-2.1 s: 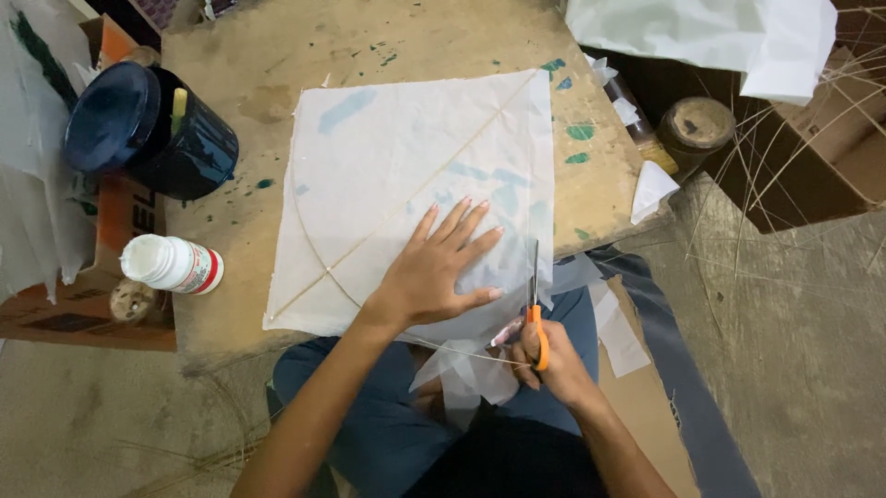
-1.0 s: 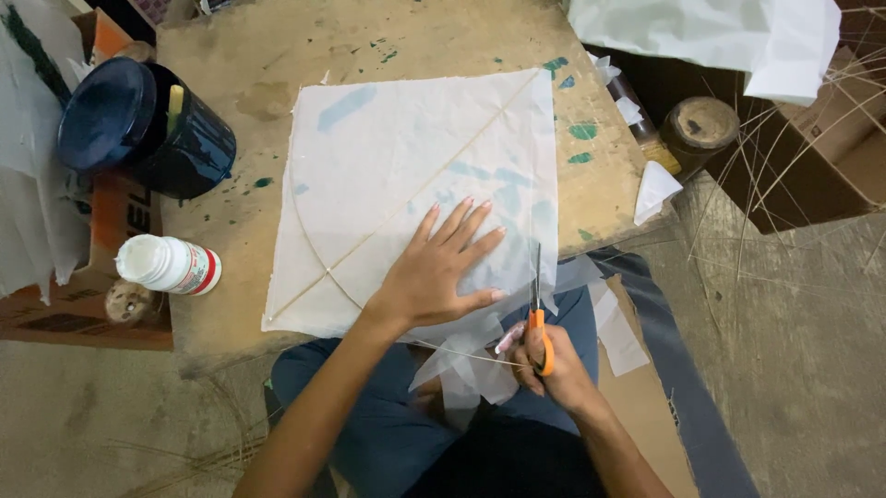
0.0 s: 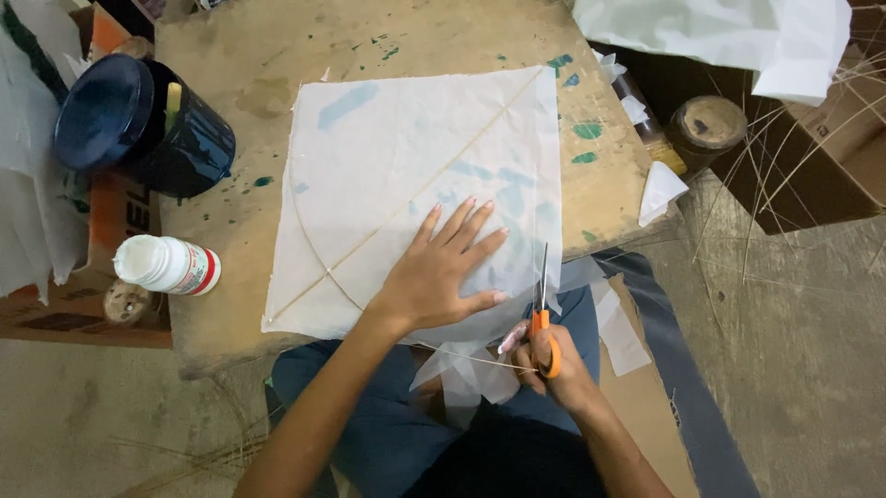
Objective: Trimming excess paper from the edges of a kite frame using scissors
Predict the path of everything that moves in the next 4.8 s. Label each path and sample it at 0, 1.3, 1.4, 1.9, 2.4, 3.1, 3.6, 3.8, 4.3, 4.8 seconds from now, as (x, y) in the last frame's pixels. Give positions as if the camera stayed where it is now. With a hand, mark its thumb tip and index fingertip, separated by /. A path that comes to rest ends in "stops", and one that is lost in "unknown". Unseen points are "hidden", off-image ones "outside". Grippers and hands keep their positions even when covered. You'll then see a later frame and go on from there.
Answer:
orange-handled scissors: (541, 315) (544, 312) (544, 313) (546, 311) (547, 313) (546, 306) (547, 306) (548, 304) (548, 300) (550, 296)
right hand: (538, 329)/(501, 357) (542, 319)/(506, 352) (543, 320)/(509, 351) (542, 317)/(506, 350) (544, 325)/(504, 354) (543, 313)/(508, 348) (541, 314)/(513, 347) (543, 308)/(511, 347) (546, 307)/(515, 342) (547, 301)/(516, 340)

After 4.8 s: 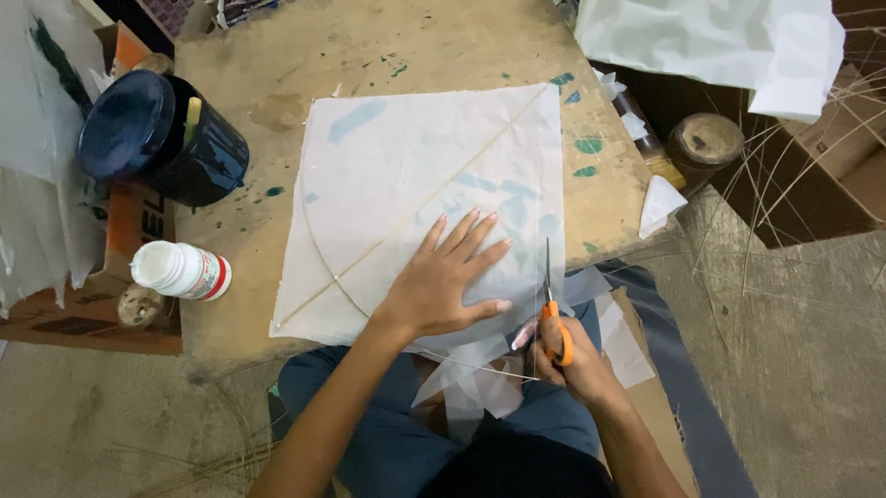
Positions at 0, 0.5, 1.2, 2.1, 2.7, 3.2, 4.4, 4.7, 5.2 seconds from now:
orange-handled scissors: (551, 306) (552, 305) (555, 310) (551, 311) (549, 305) (547, 302) (548, 293) stops
right hand: (549, 311)/(517, 349) (549, 306)/(524, 353) (551, 318)/(520, 352) (548, 322)/(521, 354) (543, 316)/(516, 349) (539, 310)/(515, 339) (543, 298)/(522, 337) (545, 298)/(529, 341) (540, 292)/(549, 353)

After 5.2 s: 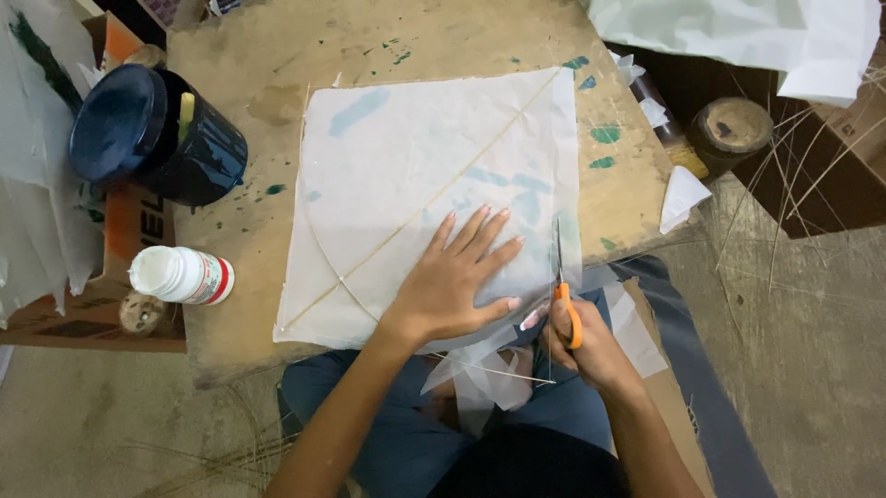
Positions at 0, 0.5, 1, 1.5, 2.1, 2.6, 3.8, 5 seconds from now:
orange-handled scissors: (562, 288) (561, 284) (563, 281) (564, 302) (563, 319) (561, 313) (556, 305) (559, 294)
white paper kite with bamboo frame: (429, 210) (432, 210) (432, 211) (433, 226) (433, 242) stops
left hand: (519, 304)/(527, 238) (517, 304)/(525, 239) (503, 278)/(527, 236) (508, 300)/(529, 257) (511, 281)/(523, 240) (515, 298)/(526, 251) stops
right hand: (556, 293)/(565, 355) (551, 289)/(561, 340) (550, 280)/(560, 340) (558, 308)/(563, 370) (559, 333)/(524, 365) (555, 328)/(519, 355) (544, 315)/(521, 341) (549, 302)/(532, 335)

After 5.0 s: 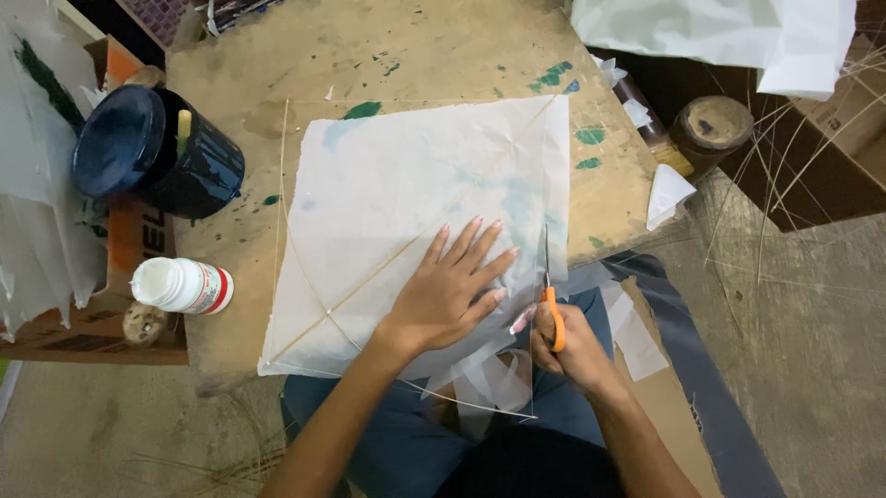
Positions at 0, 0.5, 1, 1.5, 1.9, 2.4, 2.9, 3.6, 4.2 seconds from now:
orange-handled scissors: (550, 292) (554, 304) (557, 323) (554, 312) (552, 313) (550, 313) (551, 307) (551, 303) (552, 298)
white paper kite with bamboo frame: (419, 242) (421, 243) (424, 260) (421, 256) stops
left hand: (502, 293)/(517, 253) (501, 304)/(519, 263) (499, 318)/(515, 275) (506, 283)/(520, 242) stops
right hand: (540, 300)/(525, 334) (547, 312)/(519, 341) (552, 336)/(514, 365) (546, 324)/(515, 353) (544, 326)/(512, 353) (540, 325)/(510, 353) (541, 316)/(507, 341) (541, 309)/(522, 344) (545, 306)/(523, 338)

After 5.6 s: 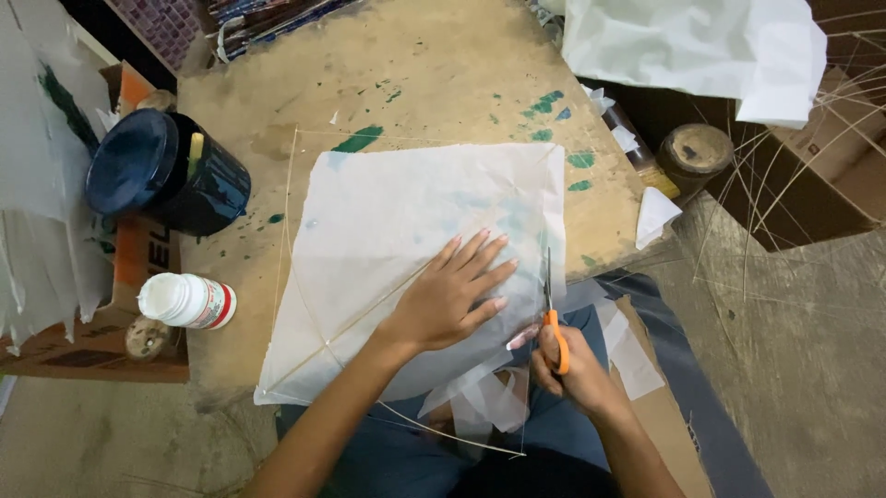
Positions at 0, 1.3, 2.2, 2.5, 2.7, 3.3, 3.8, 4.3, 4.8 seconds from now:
orange-handled scissors: (551, 314) (547, 332) (540, 330) (540, 332) (538, 331) (541, 333) (539, 327) (536, 322) (534, 320)
white paper kite with bamboo frame: (419, 270) (417, 281) (414, 279) (414, 280) (411, 283) (408, 289) (408, 280) stops
left hand: (504, 303)/(517, 264) (516, 291)/(526, 256) (505, 321)/(522, 276) (497, 327)/(516, 282) (490, 332)/(511, 289) (507, 291)/(517, 256) (508, 293)/(524, 254) (507, 291)/(518, 252) (505, 289)/(516, 249)
right hand: (541, 326)/(515, 353) (536, 343)/(503, 367) (528, 346)/(528, 383) (530, 348)/(499, 368) (530, 346)/(501, 369) (531, 347)/(512, 377) (527, 346)/(507, 372) (521, 335)/(496, 359) (516, 336)/(496, 360)

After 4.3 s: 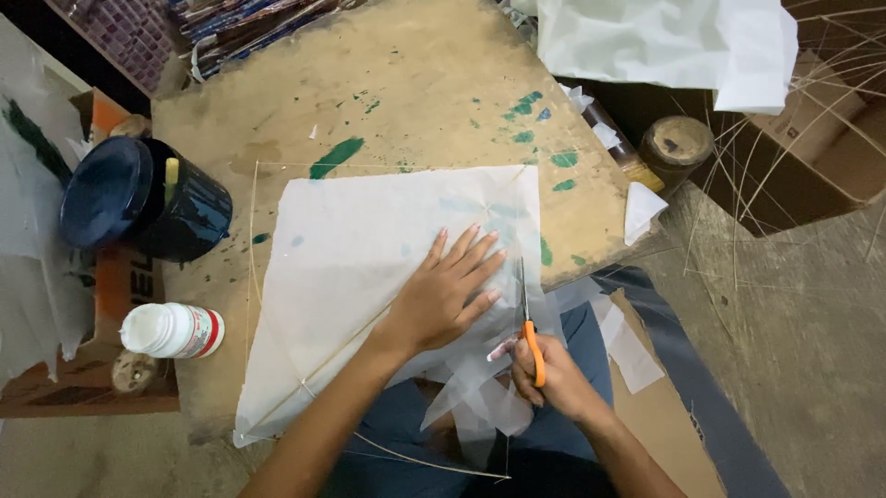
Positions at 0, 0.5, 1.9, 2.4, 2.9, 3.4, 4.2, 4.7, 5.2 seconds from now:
orange-handled scissors: (529, 325) (527, 324) (528, 313) (531, 315) (530, 309) (529, 307) (543, 335) (568, 328) (589, 331)
white paper kite with bamboo frame: (396, 290) (395, 290) (395, 291) (397, 290) (400, 289) (399, 289) (406, 306) (430, 300) (445, 292)
left hand: (497, 297)/(505, 256) (496, 295)/(504, 253) (495, 294)/(505, 254) (496, 294)/(505, 255) (497, 294)/(507, 253) (496, 294)/(506, 254) (493, 323)/(518, 279) (514, 291)/(537, 268) (532, 291)/(551, 264)
right hand: (514, 340)/(491, 365) (509, 341)/(492, 366) (517, 325)/(491, 354) (526, 325)/(488, 355) (521, 319)/(487, 347) (521, 317)/(482, 342) (537, 351)/(497, 377) (564, 341)/(517, 360) (588, 346)/(541, 364)

